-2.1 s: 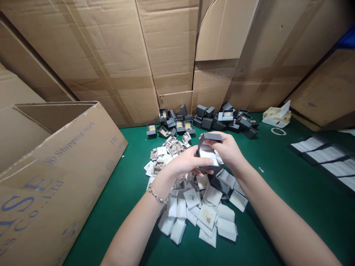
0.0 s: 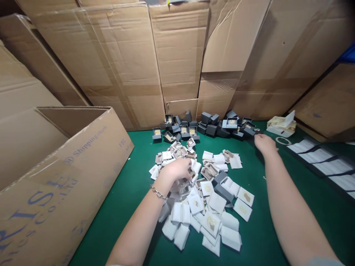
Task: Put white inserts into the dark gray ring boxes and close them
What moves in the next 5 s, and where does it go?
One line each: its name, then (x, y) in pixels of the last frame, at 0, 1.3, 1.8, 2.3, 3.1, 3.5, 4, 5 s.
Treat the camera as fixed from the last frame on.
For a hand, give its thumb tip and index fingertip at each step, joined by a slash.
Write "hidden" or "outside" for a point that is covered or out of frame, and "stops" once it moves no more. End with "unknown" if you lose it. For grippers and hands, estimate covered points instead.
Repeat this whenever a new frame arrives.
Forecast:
dark gray ring box: hidden (195, 142) (176, 132) (179, 135) (193, 144) (199, 149) (199, 151) (194, 149)
white lid liner insert: hidden hidden hidden (177, 167) (204, 144) (206, 142) (199, 146) (194, 149)
left hand: (191, 180)/(191, 167) (196, 152)/(194, 135) (175, 131)/(170, 128) (177, 132)/(177, 134) (193, 147)/(192, 141) (200, 152)/(198, 141) (200, 155)/(198, 142) (194, 154)/(193, 145)
right hand: (251, 131)/(249, 133) (202, 139)/(204, 129) unknown

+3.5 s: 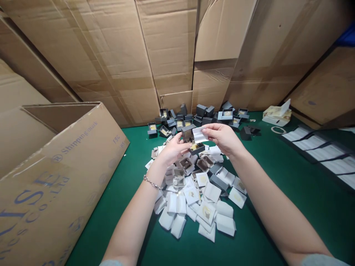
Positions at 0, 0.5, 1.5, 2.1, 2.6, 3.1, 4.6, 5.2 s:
white lid liner insert: (200, 134) (193, 138) (188, 142) (189, 143) (189, 142) (187, 141) (191, 144) hidden
left hand: (194, 144)/(192, 134) (194, 148)/(192, 135) (189, 147)/(187, 138) (190, 150)/(189, 136) (191, 151)/(190, 135) (193, 146)/(188, 137) (196, 153)/(196, 144) (201, 152)/(197, 141)
right hand: (201, 130)/(201, 129) (194, 136)/(196, 138) (195, 142)/(193, 145) (194, 142)/(193, 145) (194, 140)/(196, 147) (195, 141)/(193, 146) (192, 143)/(189, 141) (193, 144)/(193, 143)

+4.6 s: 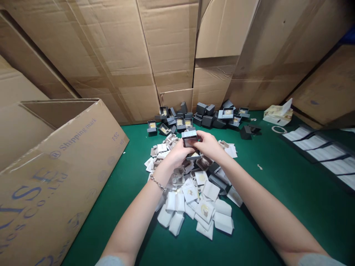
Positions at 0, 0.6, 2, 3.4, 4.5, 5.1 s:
dark gray ring box: (190, 139) (192, 141) (172, 128) (178, 136) (191, 132) (179, 126)
white lid liner insert: (190, 142) hidden hidden (178, 136) hidden hidden
left hand: (196, 151)/(195, 142) (200, 151)/(197, 139) (165, 123)/(169, 126) (179, 130)/(182, 130) (182, 126)/(191, 134) (181, 129)/(179, 126)
right hand: (191, 142)/(188, 139) (192, 142)/(193, 141) (187, 160)/(182, 155) (188, 164)/(185, 166) (204, 125)/(200, 126) (202, 127)/(197, 125)

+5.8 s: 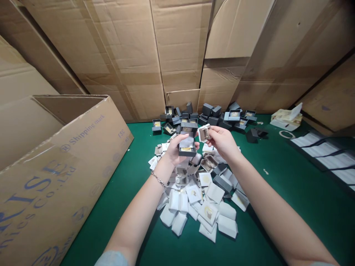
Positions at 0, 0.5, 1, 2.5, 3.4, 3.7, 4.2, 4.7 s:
white ring cushion insert: (204, 134) (206, 134) (206, 128) (200, 134) (199, 137) (197, 137) (194, 141) (194, 142)
left hand: (190, 134)/(195, 137) (191, 137)/(196, 138) (190, 134)/(195, 136) (188, 132)/(192, 132) (177, 124)/(178, 120) (177, 125)/(176, 120) (178, 127)/(178, 122) (179, 127)/(180, 122)
right hand: (206, 132)/(203, 132) (206, 131)/(207, 127) (200, 133)/(202, 121) (197, 139)/(200, 124) (195, 143)/(200, 130) (194, 145)/(197, 133) (192, 146)/(190, 136) (190, 147)/(186, 139)

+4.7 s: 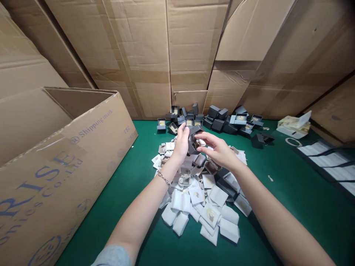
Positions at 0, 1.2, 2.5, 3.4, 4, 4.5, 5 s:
dark gray ring box: (194, 140) (194, 138) (194, 144) (196, 139) (198, 128) stops
white ring cushion insert: (201, 143) hidden (194, 147) (195, 140) (196, 136) hidden hidden
left hand: (186, 127)/(186, 122) (187, 127)/(191, 125) (194, 131)/(198, 130) (193, 131)/(197, 128) (191, 122)/(198, 128) (199, 130)/(199, 130) (197, 134)/(198, 135)
right hand: (197, 148)/(193, 139) (198, 149)/(187, 141) (192, 152)/(189, 141) (192, 152)/(186, 150) (203, 144)/(194, 134) (201, 146)/(191, 140) (202, 146)/(192, 142)

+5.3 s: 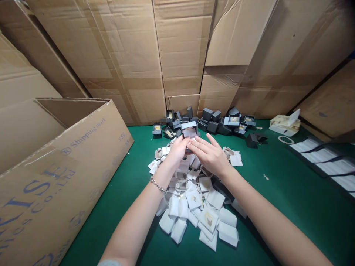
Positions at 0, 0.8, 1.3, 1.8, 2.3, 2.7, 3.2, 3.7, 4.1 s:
dark gray ring box: (190, 133) (191, 135) (171, 127) (171, 127) (175, 129) (179, 129) (189, 136) (192, 140) (194, 140)
white lid liner insert: (190, 132) (191, 135) (169, 125) (169, 124) (173, 126) (177, 126) (187, 133) (191, 135) (193, 136)
white ring cushion insert: hidden (195, 143) (175, 132) (175, 132) (179, 133) (183, 134) (190, 139) (194, 143) (196, 143)
flat white insert: hidden hidden hidden hidden (189, 195) (188, 192) (197, 162) (207, 138) (214, 135)
left hand: (192, 138)/(191, 139) (195, 141)/(194, 141) (173, 129)/(174, 128) (173, 129)/(174, 126) (176, 130)/(179, 130) (180, 132)/(183, 132) (188, 137)/(190, 139) (192, 139)/(194, 141) (194, 140)/(195, 141)
right hand: (197, 149)/(187, 147) (197, 149)/(189, 150) (178, 177)/(174, 175) (192, 166)/(183, 164) (193, 208)/(187, 196) (194, 202)/(190, 193) (201, 163)/(196, 167) (208, 143)/(212, 132) (208, 138)/(210, 126)

